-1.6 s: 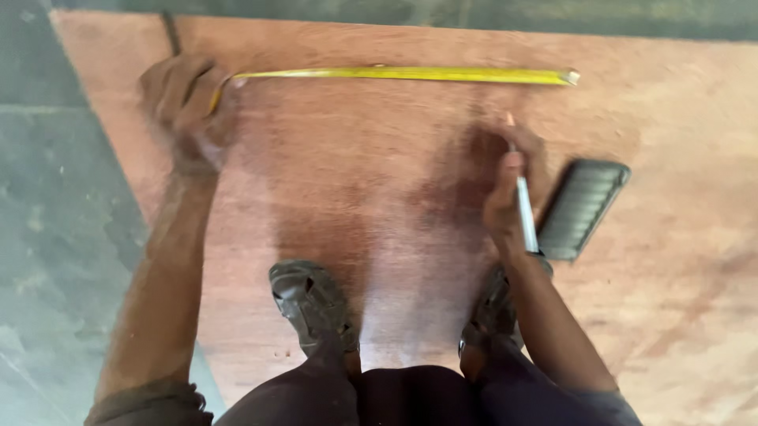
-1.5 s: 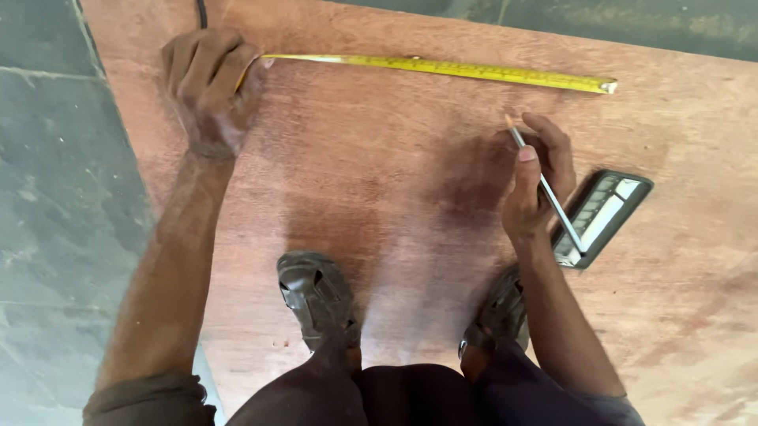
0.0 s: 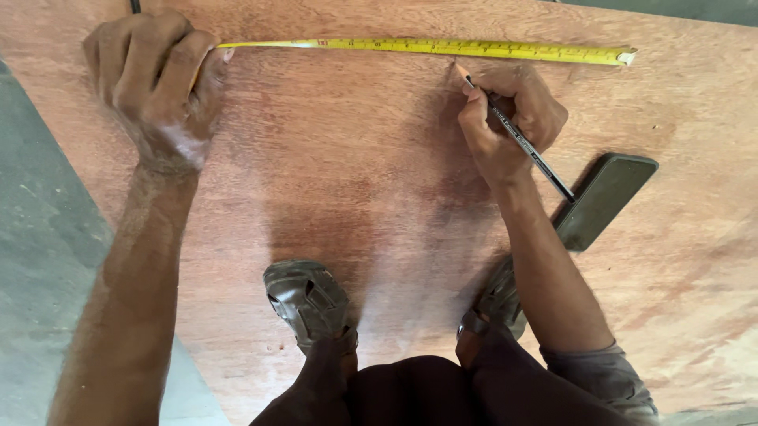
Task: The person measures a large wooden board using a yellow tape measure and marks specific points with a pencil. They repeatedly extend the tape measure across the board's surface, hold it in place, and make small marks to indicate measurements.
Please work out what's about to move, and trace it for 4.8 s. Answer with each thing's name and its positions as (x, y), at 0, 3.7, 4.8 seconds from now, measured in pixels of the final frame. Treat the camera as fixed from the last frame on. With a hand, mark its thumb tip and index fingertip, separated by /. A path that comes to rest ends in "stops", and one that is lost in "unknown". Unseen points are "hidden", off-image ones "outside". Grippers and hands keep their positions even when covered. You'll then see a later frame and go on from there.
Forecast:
yellow tape measure: (211, 52) hidden (462, 34)
striped pencil: (516, 134) outside (483, 56)
left hand: (208, 43)/(209, 46) (213, 108)/(212, 96) (185, 153)/(187, 152)
right hand: (484, 83)/(485, 83) outside (449, 36)/(476, 35)

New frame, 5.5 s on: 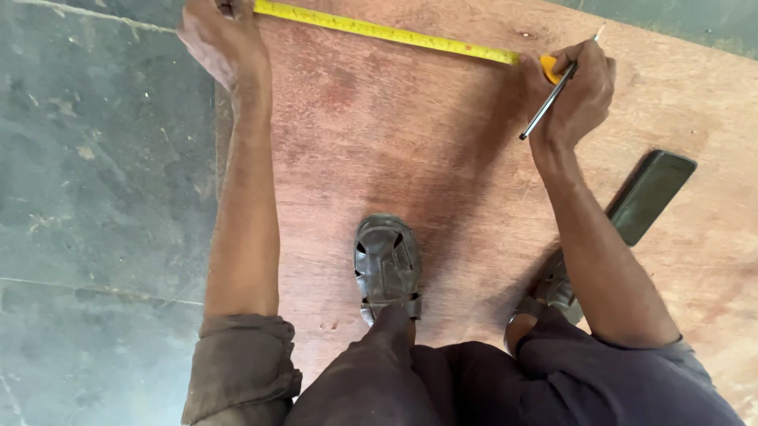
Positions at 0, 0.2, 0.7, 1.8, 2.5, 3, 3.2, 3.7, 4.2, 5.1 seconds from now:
yellow tape measure: (551, 69) (558, 47) (532, 54) (475, 156) (542, 305) (529, 344) (535, 312) (569, 285) (567, 280) (564, 270)
striped pencil: (559, 86) (567, 64) (539, 73) (510, 156) (574, 317) (556, 360) (556, 326) (584, 297) (588, 293) (597, 287)
left hand: outside outside outside (394, 77)/(382, 58) (485, 193)/(515, 144) (529, 218)/(568, 152) (551, 228)/(579, 162) (475, 265)/(472, 244) (663, 367)/(649, 335) (392, 5)/outside
right hand: (526, 63)/(559, 73) (538, 42)/(568, 49) (516, 44)/(545, 51) (466, 135)/(488, 138) (548, 284)/(551, 290) (540, 325)/(538, 323) (548, 294)/(549, 297) (591, 272)/(585, 274) (597, 283)/(591, 264) (578, 249)/(581, 254)

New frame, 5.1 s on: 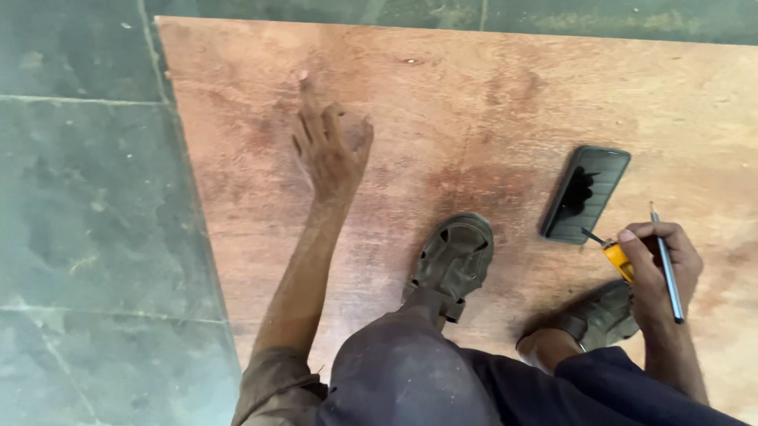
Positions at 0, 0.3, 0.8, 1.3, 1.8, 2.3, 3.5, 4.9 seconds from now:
yellow tape measure: (619, 258) (623, 260) (620, 269) (647, 305) (637, 312) (648, 317) outside outside
striped pencil: (666, 264) (670, 265) (664, 274) (687, 320) (668, 327) (684, 331) outside outside
left hand: (360, 113)/(332, 104) (399, 123)/(369, 122) (517, 155)/(488, 137) (571, 128)/(547, 105) (689, 164)/(675, 118) (615, 305)/(617, 283) outside outside
right hand: (622, 232)/(629, 235) (626, 236)/(634, 237) (625, 246)/(635, 245) (650, 281)/(660, 283) (642, 292)/(648, 296) (657, 296)/(652, 293) outside outside

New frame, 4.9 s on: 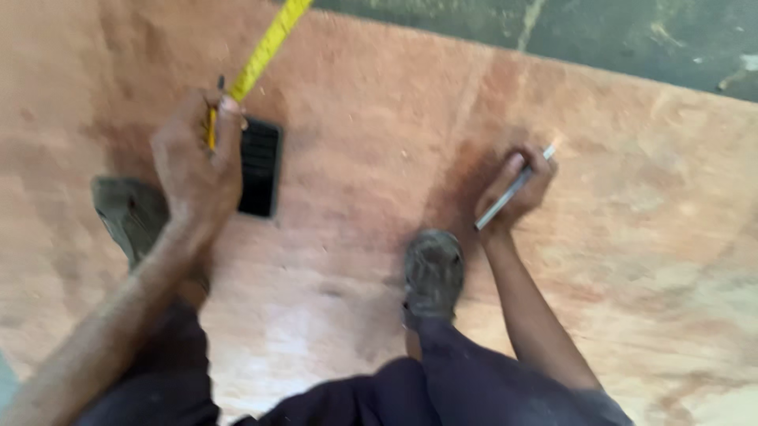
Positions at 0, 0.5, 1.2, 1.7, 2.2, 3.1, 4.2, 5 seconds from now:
yellow tape measure: (213, 125) (290, 249) (363, 221) (375, 236) (425, 267) (641, 263) (670, 165) (661, 176)
striped pencil: (516, 187) (511, 183) (510, 206) (435, 270) (450, 312) (659, 299) (654, 185) (646, 195)
left hand: (238, 107)/(236, 117) (296, 221)/(314, 227) (377, 211)/(374, 206) (383, 231)/(386, 234) (435, 260)/(439, 259) (480, 238)/(477, 236) (499, 252)/(502, 237) (602, 201)/(621, 147)
right hand: (520, 158)/(521, 152) (510, 157)/(514, 147) (503, 182)/(511, 172) (427, 243)/(418, 226) (433, 285)/(451, 254) (632, 253)/(634, 246) (649, 159)/(656, 156) (645, 163)/(647, 163)

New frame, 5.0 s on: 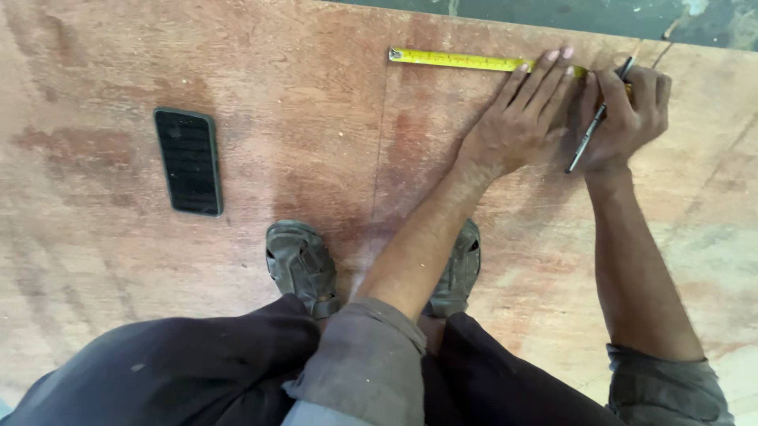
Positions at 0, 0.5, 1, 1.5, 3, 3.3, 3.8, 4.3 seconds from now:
yellow tape measure: (614, 91) (614, 89) (613, 86) (614, 91) (608, 102) (609, 99) (599, 102) (601, 103)
left hand: (563, 134)/(570, 70) (568, 122)/(570, 64) (570, 121)/(574, 61) (563, 123)/(574, 71) (564, 116)/(577, 75) (563, 115)/(577, 71) (565, 132)/(572, 76) (566, 137)/(573, 78)
right hand: (595, 78)/(597, 79) (596, 80)/(599, 73) (598, 82)/(606, 78) (601, 91)/(608, 81) (601, 95)/(605, 93) (604, 93)/(607, 86) (590, 92)/(596, 92) (590, 93)/(595, 92)

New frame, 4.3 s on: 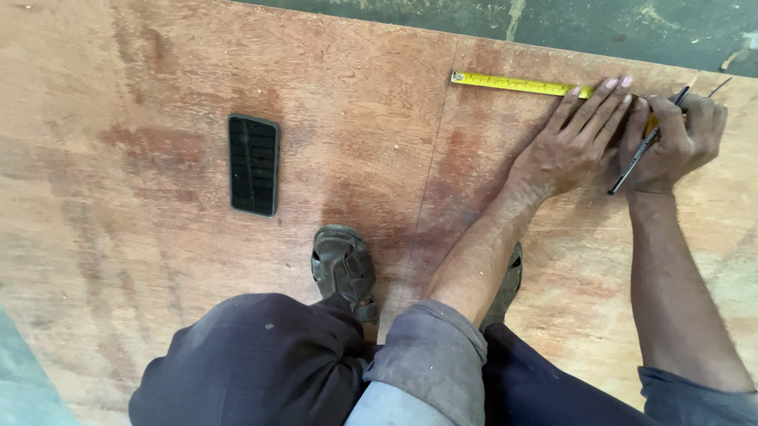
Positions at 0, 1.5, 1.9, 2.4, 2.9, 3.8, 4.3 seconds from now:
striped pencil: (651, 137) (639, 140) (641, 143) (636, 144) (638, 140) stops
left hand: (617, 154)/(626, 97) (613, 151)/(626, 100) (603, 151)/(620, 103) (600, 153)/(612, 103) (597, 141)/(611, 96) stops
right hand: (643, 111)/(649, 111) (637, 109)/(639, 108) stops

